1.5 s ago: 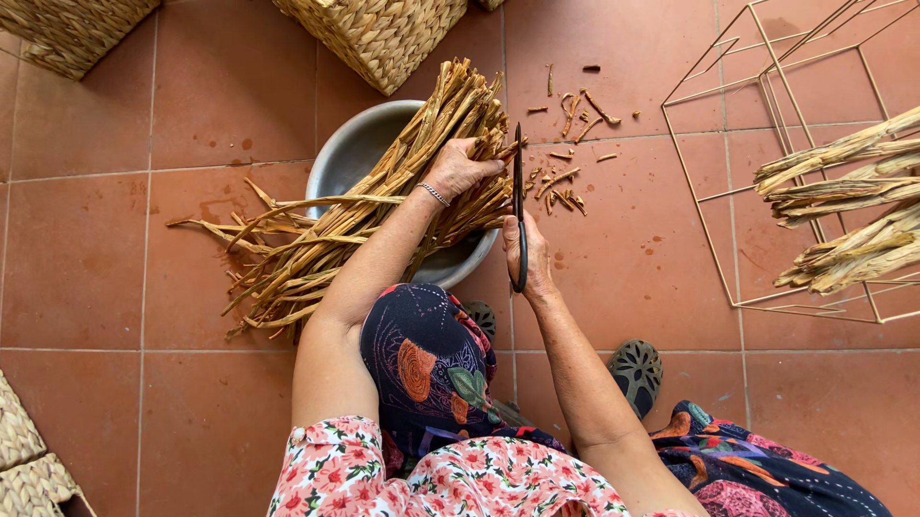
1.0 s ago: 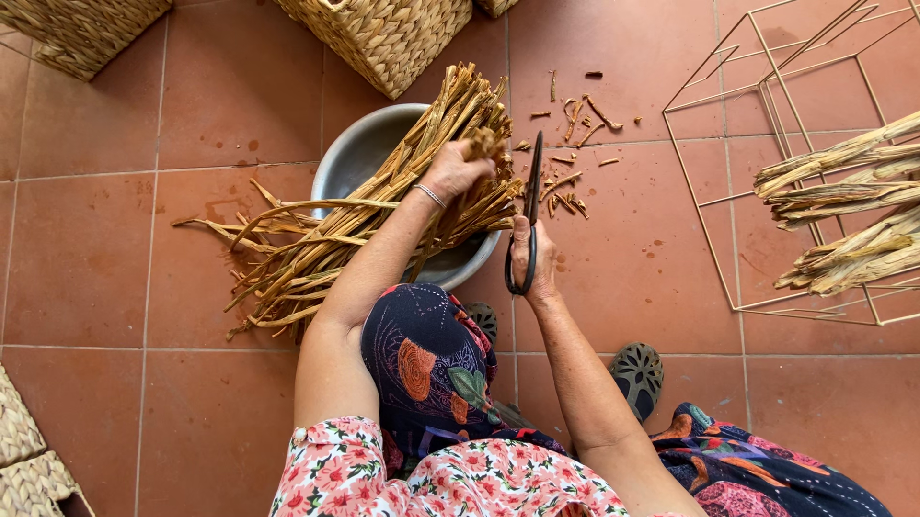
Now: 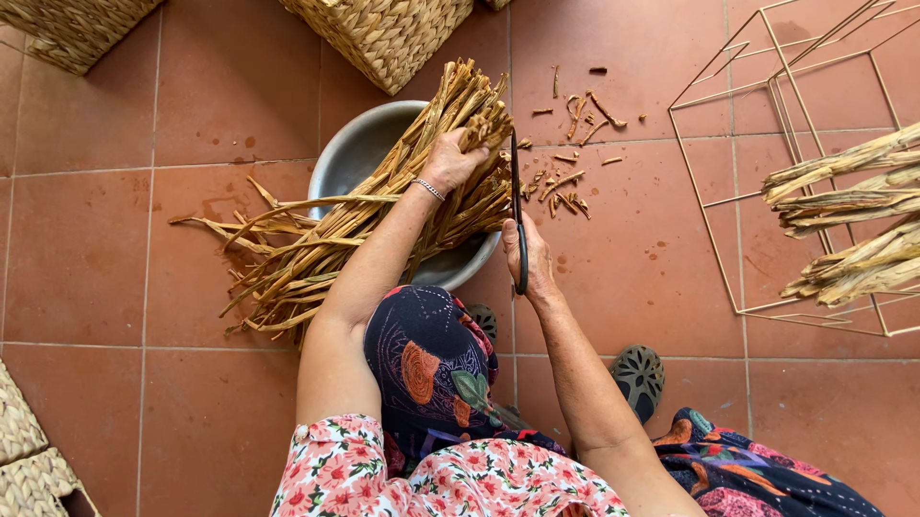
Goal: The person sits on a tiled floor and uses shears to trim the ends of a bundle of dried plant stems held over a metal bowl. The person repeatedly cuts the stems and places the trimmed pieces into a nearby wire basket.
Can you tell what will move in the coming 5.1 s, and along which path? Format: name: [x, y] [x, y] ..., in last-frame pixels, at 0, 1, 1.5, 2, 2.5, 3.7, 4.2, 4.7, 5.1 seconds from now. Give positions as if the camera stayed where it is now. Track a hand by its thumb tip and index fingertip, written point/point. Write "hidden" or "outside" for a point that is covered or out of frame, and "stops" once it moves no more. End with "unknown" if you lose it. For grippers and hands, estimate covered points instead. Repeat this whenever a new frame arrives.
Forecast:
black metal shears: [517, 213] [535, 214] [538, 215] [525, 218] [518, 212] [538, 212] [530, 213] [518, 213] [515, 213]
left hand: [486, 151]/[485, 144] [495, 163]/[496, 150] [464, 134]/[457, 131] [467, 145]/[460, 136] [496, 162]/[495, 152] [475, 145]/[467, 145] [478, 158]/[470, 150] [488, 165]/[486, 151] [498, 177]/[497, 158]
right hand: [508, 222]/[514, 211] [525, 218]/[520, 229] [526, 218]/[524, 232] [513, 225]/[515, 231] [509, 218]/[512, 211] [526, 217]/[526, 221] [517, 221]/[520, 218] [507, 223]/[515, 210] [504, 223]/[513, 210]

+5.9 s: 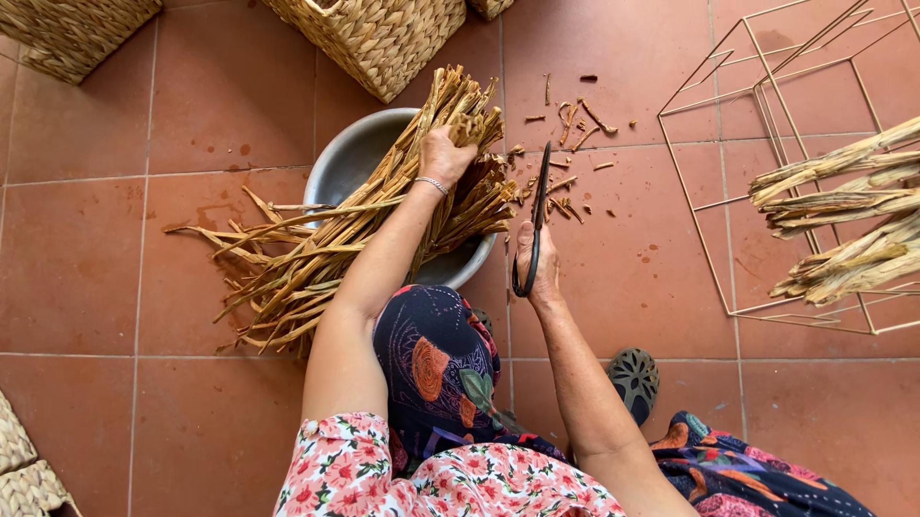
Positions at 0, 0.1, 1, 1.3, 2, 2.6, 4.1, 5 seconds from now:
black metal shears: [536, 221] [535, 220] [520, 215] [515, 216] [543, 209] [538, 210] [525, 204] [472, 197]
bunch of dried plant stems: [388, 210] [390, 207] [400, 222] [401, 218] [421, 188] [397, 189] [414, 209] [395, 193]
left hand: [472, 147]/[465, 141] [476, 149]/[466, 143] [497, 184]/[495, 165] [501, 176]/[499, 170] [449, 136]/[439, 122] [470, 139]/[459, 135] [503, 171]/[497, 157] [421, 155]/[419, 143]
right hand: [524, 225]/[525, 235] [522, 228]/[524, 231] [510, 222]/[514, 213] [505, 223]/[511, 219] [530, 213]/[527, 217] [526, 215]/[523, 221] [517, 212]/[518, 211] [467, 223]/[486, 181]

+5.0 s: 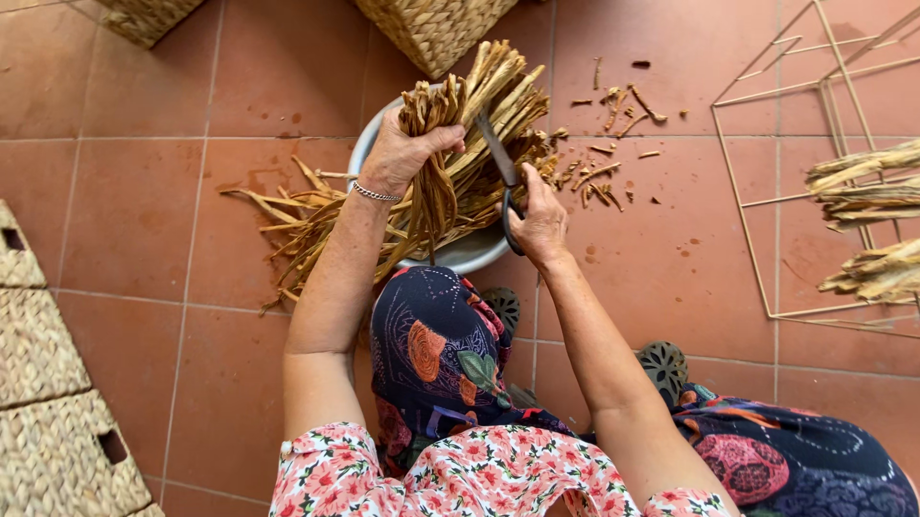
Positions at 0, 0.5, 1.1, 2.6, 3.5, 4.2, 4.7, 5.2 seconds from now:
black metal shears: [509, 180] [485, 189] [488, 185] [505, 252] [505, 252] [505, 252] [498, 226] [512, 224]
bunch of dried plant stems: [430, 172] [302, 184] [48, 215] outside [543, 168] [533, 122] [486, 141] [493, 118]
left hand: [460, 134]/[458, 120] [305, 111]/[302, 110] [128, 102]/[143, 114] outside [404, 157]/[366, 100] [551, 139]/[548, 140] [518, 123]/[513, 107] [523, 119]/[517, 112]
right hand: [502, 206]/[526, 163] [496, 206]/[478, 180] [500, 215]/[479, 179] [600, 80]/[609, 39] [571, 153]/[577, 157] [557, 168]/[562, 151] [506, 235]/[503, 211] [510, 231]/[523, 209]

